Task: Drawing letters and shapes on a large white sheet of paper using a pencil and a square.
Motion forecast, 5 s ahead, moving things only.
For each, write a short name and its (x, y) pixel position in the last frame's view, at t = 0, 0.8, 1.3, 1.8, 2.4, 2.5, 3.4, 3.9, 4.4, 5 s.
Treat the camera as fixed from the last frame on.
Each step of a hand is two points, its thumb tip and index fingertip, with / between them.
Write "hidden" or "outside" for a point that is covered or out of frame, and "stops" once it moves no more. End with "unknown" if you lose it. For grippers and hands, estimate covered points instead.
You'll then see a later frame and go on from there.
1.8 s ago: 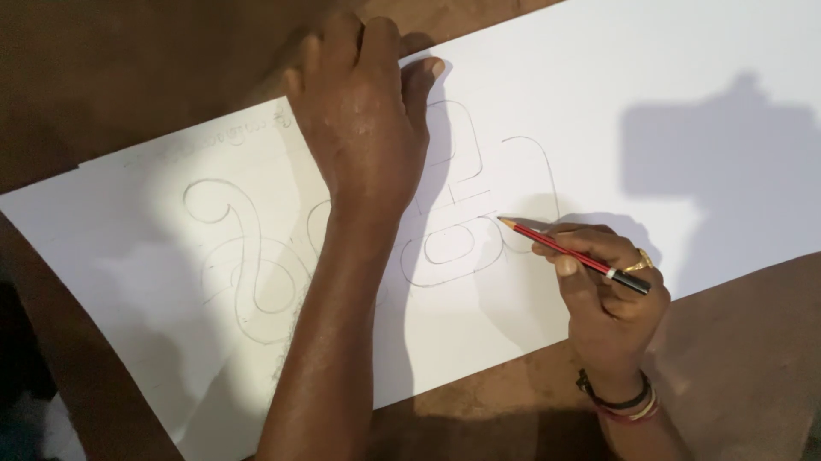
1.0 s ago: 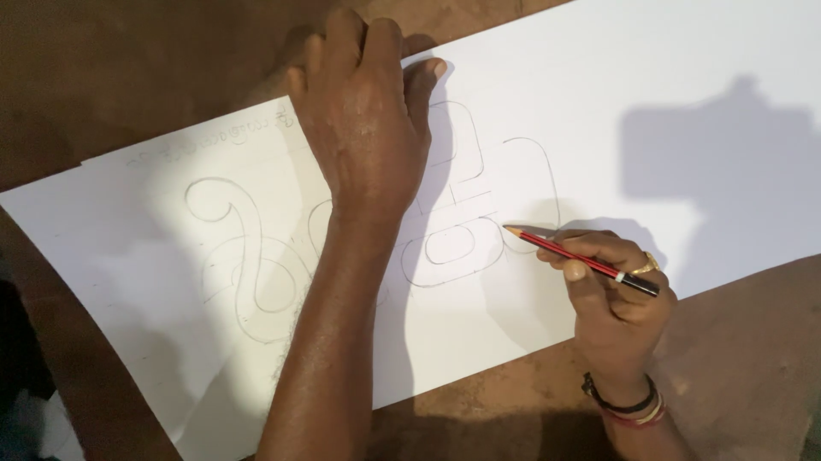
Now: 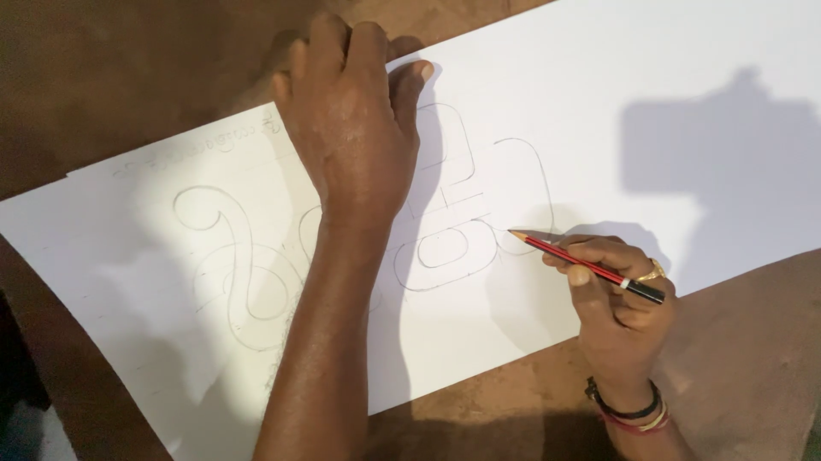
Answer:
red and black pencil: (586, 265) (611, 245) (579, 175) (559, 172) (556, 179) (556, 178) (569, 199) (562, 179) (562, 177) (572, 207)
left hand: (425, 63)/(397, 57) (427, 65)/(398, 67) (417, 64)/(389, 61) (415, 71)/(392, 70) (416, 74)/(396, 70) (416, 75)/(394, 72) stops
right hand: (574, 264)/(576, 249) (600, 240)/(600, 235) (570, 174)/(567, 164) (551, 172)/(547, 159) (547, 178)/(544, 164) (548, 179)/(544, 164) (560, 200)/(558, 183) (552, 178)/(549, 163) (551, 178)/(549, 164) (563, 207)/(560, 191)

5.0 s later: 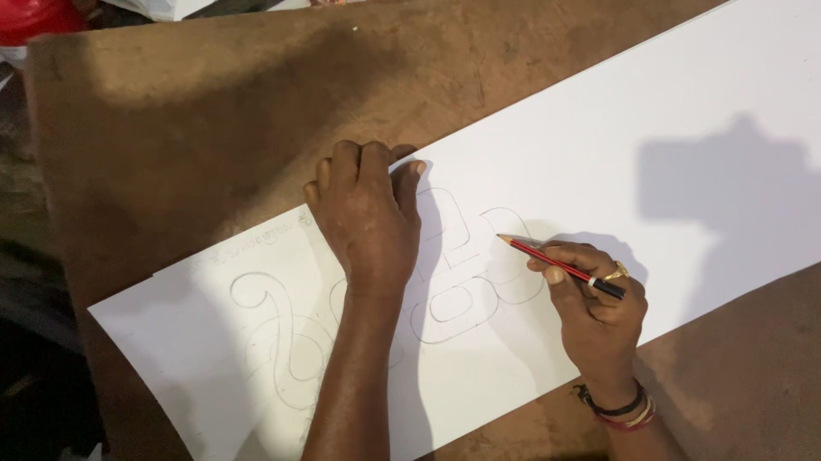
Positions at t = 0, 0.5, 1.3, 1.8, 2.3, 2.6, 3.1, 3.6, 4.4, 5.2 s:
red and black pencil: (561, 265) (543, 246) (558, 266) (564, 277) (569, 275) (574, 279) (584, 289) (588, 302) (584, 322) (588, 325)
left hand: (418, 165)/(400, 162) (417, 165)/(400, 162) (420, 166)/(402, 164) (420, 167)/(401, 168) (421, 167)/(401, 168) (421, 168)/(401, 168) (421, 168)/(401, 169) (421, 168)/(402, 167) (422, 167)/(402, 167) (394, 150)/(385, 143)
right hand: (553, 265)/(549, 250) (535, 246)/(530, 231) (550, 266)/(546, 251) (556, 277)/(553, 262) (562, 275)/(559, 262) (567, 278)/(564, 265) (577, 288)/(573, 276) (581, 302)/(578, 287) (573, 325)/(574, 309) (546, 374)/(567, 319)

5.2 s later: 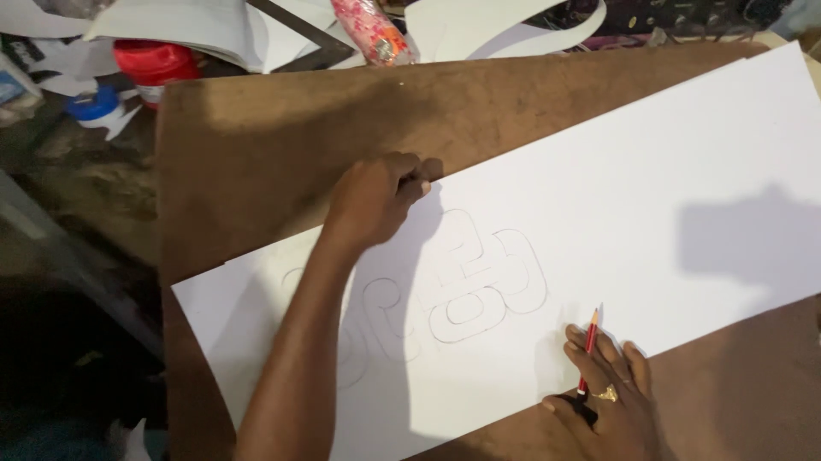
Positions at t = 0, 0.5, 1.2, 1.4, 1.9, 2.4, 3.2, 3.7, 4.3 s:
red and black pencil: (589, 353) (585, 353) (590, 345) (587, 344) (589, 335) (584, 325) (576, 351) (569, 337) (575, 336)
dark metal try square: (305, 31) (305, 31) (305, 31) (305, 31) (305, 31) (305, 31) (305, 31) (305, 31) (311, 14)
large white paper sheet: (545, 254) (549, 249) (545, 248) (540, 249) (524, 250) stops
left hand: (424, 180)/(417, 176) (439, 193)/(430, 176) (437, 180)/(430, 164) (435, 178)/(429, 164) (427, 179)/(423, 161) (427, 180)/(419, 162) (413, 196)/(405, 172) (403, 181)/(400, 152) (328, 63)/(316, 40)
right hand: (550, 400)/(569, 347) (539, 389)/(568, 342) (550, 371)/(573, 331) (547, 369)/(570, 330) (555, 358)/(574, 323) (549, 345)/(570, 314) (538, 382)/(559, 337) (535, 362)/(555, 329) (533, 367)/(561, 334)

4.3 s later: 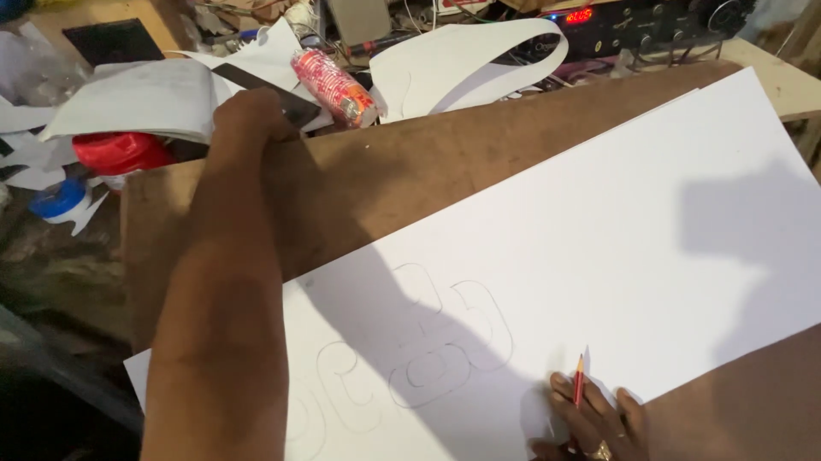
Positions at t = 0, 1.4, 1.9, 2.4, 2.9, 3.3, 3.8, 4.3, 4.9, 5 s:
red and black pencil: (577, 397) (602, 457) (601, 451) (607, 458) (605, 459) (603, 445) (575, 405) (503, 284) (616, 417) (615, 418)
dark metal try square: (272, 92) (486, 260) (491, 260) (491, 264) (492, 267) (492, 271) (490, 268) (480, 252) (493, 274) (491, 272)
left hand: (294, 135)/(280, 114) (433, 231)/(412, 195) (442, 231)/(418, 202) (444, 237)/(419, 207) (444, 240)/(419, 211) (445, 240)/(419, 215) (442, 239)/(417, 210) stops
right hand: (538, 438)/(562, 397) outside/(576, 436) outside/(575, 433) outside/(581, 437) outside/(584, 433) (598, 450)/(589, 425) (563, 405)/(560, 379) (498, 293)/(496, 274) (571, 445)/(587, 410) (566, 446)/(587, 408)

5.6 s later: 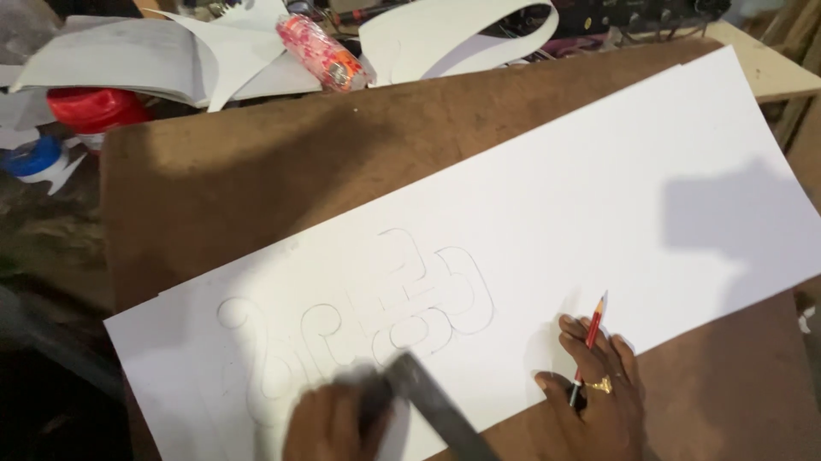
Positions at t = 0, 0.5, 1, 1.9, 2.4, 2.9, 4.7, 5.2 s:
red and black pencil: (589, 348) (590, 336) (587, 345) (526, 390) (512, 362) (522, 387) (685, 293) (589, 339)
dark metal try square: (436, 407) (444, 416) (460, 413) (513, 429) stops
steel ruler: hidden hidden hidden hidden hidden (378, 417) (436, 400) (440, 379)
left hand: (390, 405)/(361, 384) (417, 439)/(391, 401) outside/(404, 402) unknown
right hand: (545, 374)/(567, 339) (545, 364)/(566, 334) (543, 372)/(563, 333) (495, 437)/(502, 386) (490, 413)/(491, 360) (499, 442)/(501, 384) (648, 288)/(685, 251) (552, 370)/(560, 337)

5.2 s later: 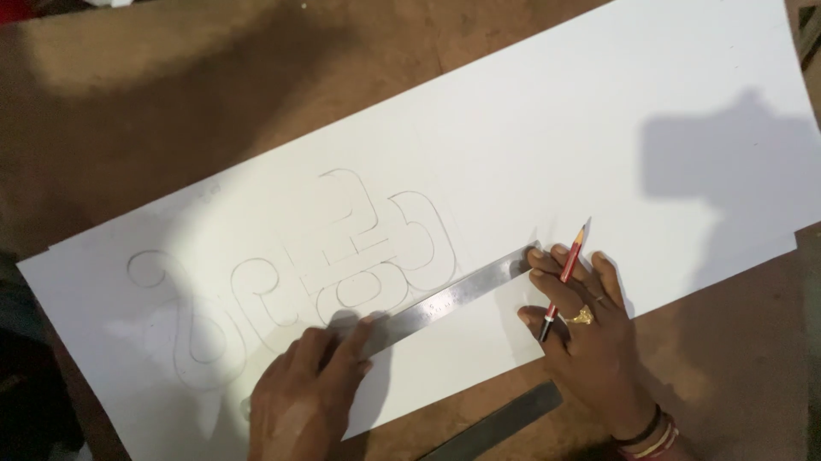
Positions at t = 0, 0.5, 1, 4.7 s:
red and black pencil: (564, 280) (585, 287) (586, 291) (617, 324)
steel ruler: (398, 325) (394, 330) (397, 323) (430, 391)
left hand: (363, 370)/(371, 314) (391, 347)/(394, 310) (391, 350)/(401, 305) (366, 373)/(351, 332)
right hand: (520, 312)/(533, 278) (521, 317)/(553, 276) (522, 318)/(554, 277) (563, 368)/(596, 309)

